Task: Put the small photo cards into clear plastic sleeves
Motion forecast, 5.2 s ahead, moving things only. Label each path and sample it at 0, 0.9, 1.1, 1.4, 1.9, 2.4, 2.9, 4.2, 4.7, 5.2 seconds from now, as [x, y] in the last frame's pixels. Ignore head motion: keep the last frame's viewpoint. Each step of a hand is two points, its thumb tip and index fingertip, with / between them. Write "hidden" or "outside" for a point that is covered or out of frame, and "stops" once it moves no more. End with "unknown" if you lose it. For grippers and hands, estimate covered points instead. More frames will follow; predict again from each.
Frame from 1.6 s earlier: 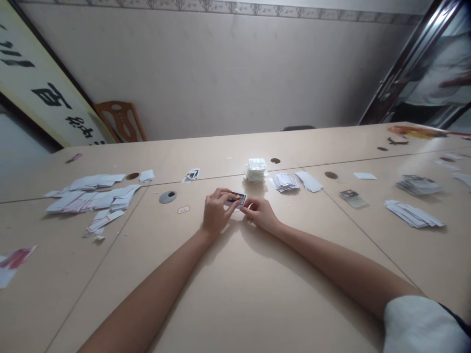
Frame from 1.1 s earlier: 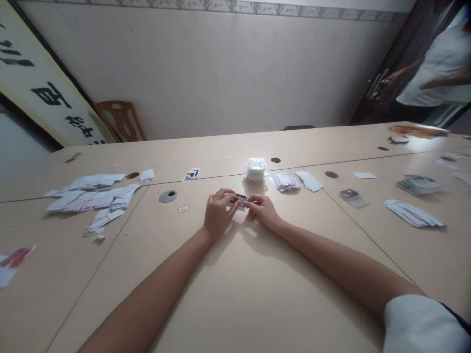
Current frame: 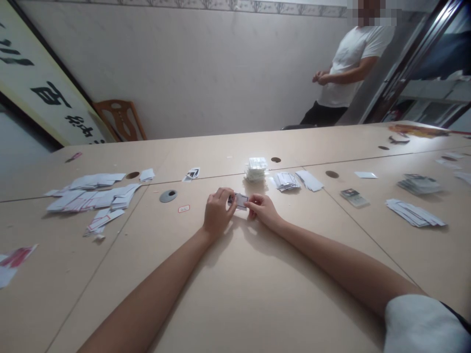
left hand: [234, 199]/[236, 198] [236, 199]/[236, 199] [235, 199]/[236, 200] [233, 200]/[236, 198] [231, 201]/[235, 197] [230, 199]/[234, 196] [235, 198]/[235, 191] [236, 199]/[235, 187] [233, 200]/[235, 189] [229, 200]/[235, 192]
right hand: [244, 203]/[251, 208] [245, 202]/[251, 208] [246, 203]/[251, 207] [246, 202]/[251, 207] [247, 202]/[252, 207] [252, 202]/[256, 207] [257, 200]/[262, 204] [252, 196]/[256, 202] [253, 195]/[256, 201] [256, 195]/[260, 201]

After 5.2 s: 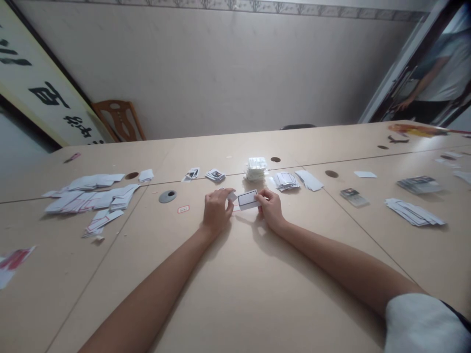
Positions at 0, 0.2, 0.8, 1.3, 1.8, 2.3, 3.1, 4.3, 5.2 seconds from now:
small dark photo card sticker: [233, 196] [230, 195] [229, 194] [229, 193] [237, 195] [247, 206] [256, 145] [258, 173] [259, 178]
white backing card with dark border: [248, 199] [252, 192] [288, 171] [283, 178] hidden hidden hidden hidden hidden
clear plastic sleeve with gold print: hidden hidden hidden hidden hidden [256, 162] [255, 163] [245, 197] [247, 199]
left hand: [228, 200]/[235, 192] [227, 201]/[234, 193] [227, 199]/[232, 190] [227, 200]/[233, 189] [233, 201]/[236, 187] [239, 208]/[255, 209] [234, 203]/[241, 190] [245, 202]/[237, 191] [243, 204]/[245, 200]
right hand: [256, 195]/[259, 201] [260, 191]/[263, 198] [290, 177]/[291, 180] [289, 176]/[292, 180] [249, 188]/[247, 200] [247, 201]/[247, 204] [263, 169]/[256, 147] [252, 191]/[260, 177] [249, 198]/[260, 182]

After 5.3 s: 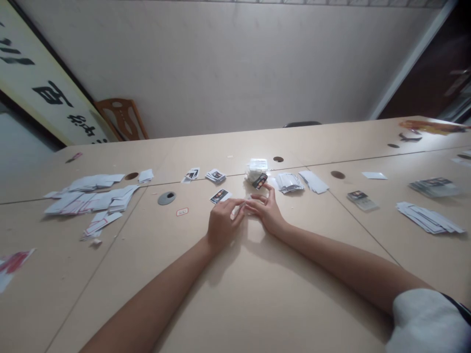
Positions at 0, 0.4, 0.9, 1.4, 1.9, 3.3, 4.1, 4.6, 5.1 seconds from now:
left hand: [243, 208]/[246, 204] [241, 209]/[245, 202] [242, 208]/[245, 200] [231, 197]/[229, 194] [222, 196]/[221, 191] [223, 197]/[223, 192] [227, 202]/[228, 195] stops
right hand: [249, 202]/[262, 185] [247, 204]/[261, 186] [248, 203]/[261, 184] [254, 199]/[262, 183] [260, 195]/[266, 184] [259, 197]/[265, 187] stops

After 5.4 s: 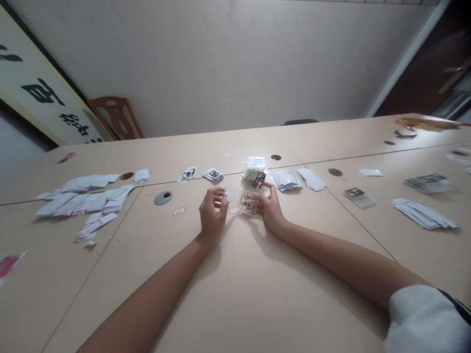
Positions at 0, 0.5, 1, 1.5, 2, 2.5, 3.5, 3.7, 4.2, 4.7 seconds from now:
clear plastic sleeve with gold print: [249, 204] [247, 203] [244, 204] [239, 203] [241, 197] [244, 199] stops
left hand: [225, 198]/[224, 192] [239, 201]/[237, 200] [249, 214]/[242, 201] [245, 210]/[234, 198] [242, 204]/[233, 192] [240, 202]/[236, 202] stops

